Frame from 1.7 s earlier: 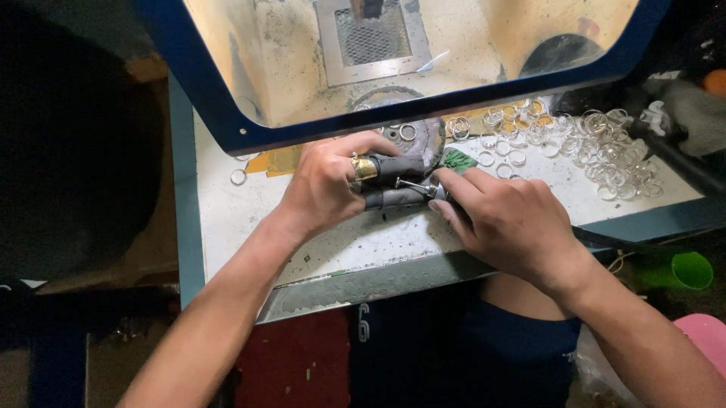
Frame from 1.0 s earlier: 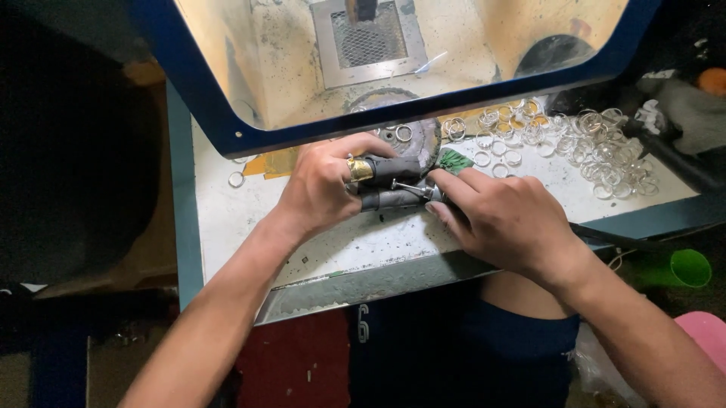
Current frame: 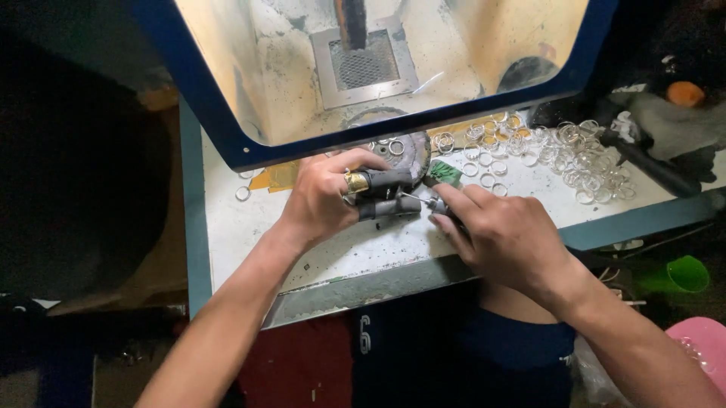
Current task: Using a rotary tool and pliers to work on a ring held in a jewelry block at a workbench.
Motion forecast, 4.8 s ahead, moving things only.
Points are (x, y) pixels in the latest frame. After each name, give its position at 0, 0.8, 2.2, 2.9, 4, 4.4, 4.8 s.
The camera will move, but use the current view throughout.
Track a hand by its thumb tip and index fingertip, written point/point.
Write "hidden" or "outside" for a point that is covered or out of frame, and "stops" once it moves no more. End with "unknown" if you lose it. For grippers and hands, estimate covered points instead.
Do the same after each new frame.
rotary tool handpiece: (442, 207) (539, 202) (530, 204) (531, 208) (510, 185) (432, 190) (403, 166)
silver ring: (392, 194) (378, 198) hidden (245, 207) stops
left hand: (388, 194)/(390, 183) (389, 209)/(380, 186) (234, 280)/(198, 230) (277, 287)/(233, 250) (349, 284)/(328, 257) (351, 248)/(358, 234) (354, 209)/(361, 199)
right hand: (440, 218)/(439, 188) (525, 203)/(524, 185) (520, 215)/(524, 189) (518, 220)/(517, 190) (504, 203)/(506, 146) (423, 213)/(416, 181) (386, 189)/(392, 165)

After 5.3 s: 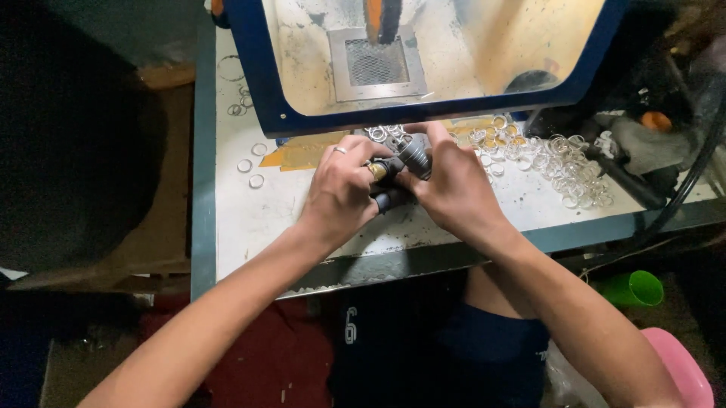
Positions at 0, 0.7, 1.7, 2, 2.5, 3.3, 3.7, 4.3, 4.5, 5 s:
rotary tool handpiece: (415, 156) (503, 185) (486, 186) (452, 195) (438, 191) stops
left hand: (386, 193)/(378, 184) (408, 190)/(381, 188) (402, 191)/(382, 185) (405, 187)/(390, 178) (382, 186)/(390, 174) (384, 188)/(390, 178) (394, 190)/(392, 180) (405, 192)/(402, 175) (409, 193)/(404, 175) (402, 192)/(398, 176)
right hand: (402, 172)/(408, 124) (492, 180)/(496, 170) (480, 192)/(486, 176) (448, 205)/(454, 189) (440, 202)/(442, 188) (442, 200)/(437, 181) stops

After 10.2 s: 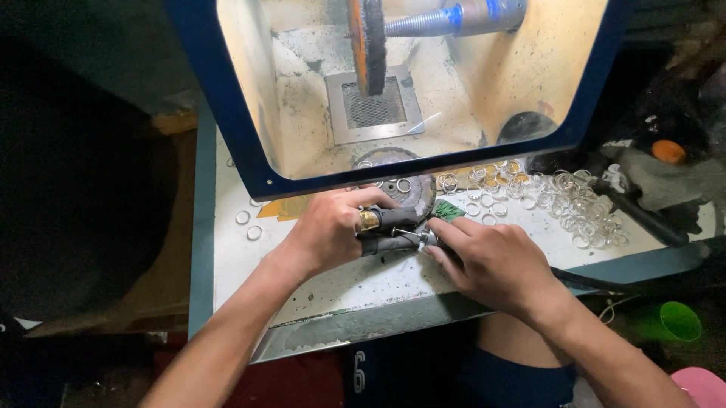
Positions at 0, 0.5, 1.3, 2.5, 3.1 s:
rotary tool handpiece: (431, 239) (429, 240) (514, 251) (505, 259) (502, 296)
silver ring: (394, 232) (393, 233) (395, 237) (243, 268) (243, 268)
left hand: (388, 240)/(383, 229) (376, 236)/(382, 229) (388, 230)/(387, 224) (277, 288)/(233, 228) (443, 367)/(402, 332)
right hand: (437, 250)/(428, 221) (435, 251)/(430, 224) (498, 258)/(505, 230) (493, 270)/(500, 237) (499, 311)/(492, 254)

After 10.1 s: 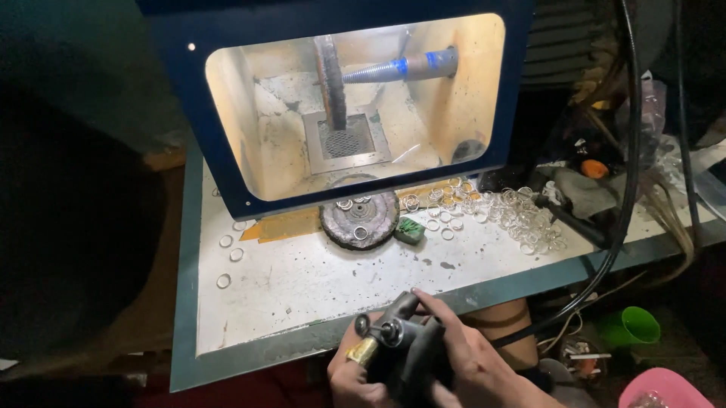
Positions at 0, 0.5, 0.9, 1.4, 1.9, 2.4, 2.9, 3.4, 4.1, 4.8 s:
rotary tool handpiece: (400, 335) (389, 257) (355, 227) (376, 220) (374, 221) (402, 244) (429, 219) (451, 242) (448, 244) (424, 253)
silver ring: (361, 233) (361, 233) (360, 238) (359, 243) (359, 243) (362, 244) (369, 243) stops
left hand: (398, 363)/(402, 319) (350, 338)/(332, 303) (336, 329)/(326, 307) (317, 296)/(326, 275) (355, 254)/(349, 243) (367, 253)/(348, 249) (373, 256)/(356, 249) (371, 256)/(352, 250) (381, 257)/(373, 238) (343, 262)/(356, 253)
right hand: (417, 369)/(424, 292) (403, 263)/(392, 242) (385, 232)/(373, 235) (367, 244)/(374, 229) (362, 247)/(372, 226) (384, 261)/(398, 233) (424, 235)/(427, 214) (447, 252)/(451, 233) (443, 255)/(455, 235) (419, 264)/(421, 245)

